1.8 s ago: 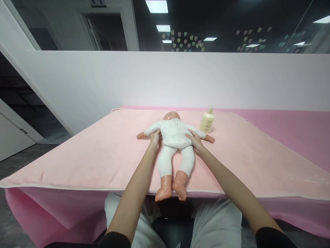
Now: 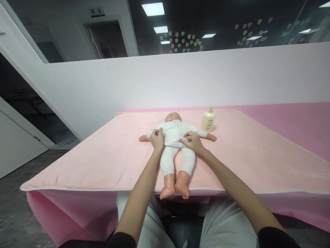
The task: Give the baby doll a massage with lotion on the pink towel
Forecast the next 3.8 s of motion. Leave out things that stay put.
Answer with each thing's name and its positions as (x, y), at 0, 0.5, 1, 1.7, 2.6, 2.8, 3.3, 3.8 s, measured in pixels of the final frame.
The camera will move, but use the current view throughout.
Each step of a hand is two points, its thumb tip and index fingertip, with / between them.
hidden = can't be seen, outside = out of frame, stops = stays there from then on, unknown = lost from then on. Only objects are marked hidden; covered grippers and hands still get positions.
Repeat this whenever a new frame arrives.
left hand: (161, 129)/(162, 134) (175, 139)/(176, 134) (173, 139)/(176, 137) (174, 137)/(177, 136) (173, 133)/(175, 130) (172, 133)/(174, 131) (174, 133)/(178, 132) (172, 128)/(175, 125)
right hand: (179, 140)/(182, 142) (179, 141)/(181, 142) (184, 135)/(181, 136) (182, 133)/(179, 132) (182, 134)/(180, 133) (182, 131)/(180, 127) (183, 129)/(181, 130) (182, 129)/(181, 130)

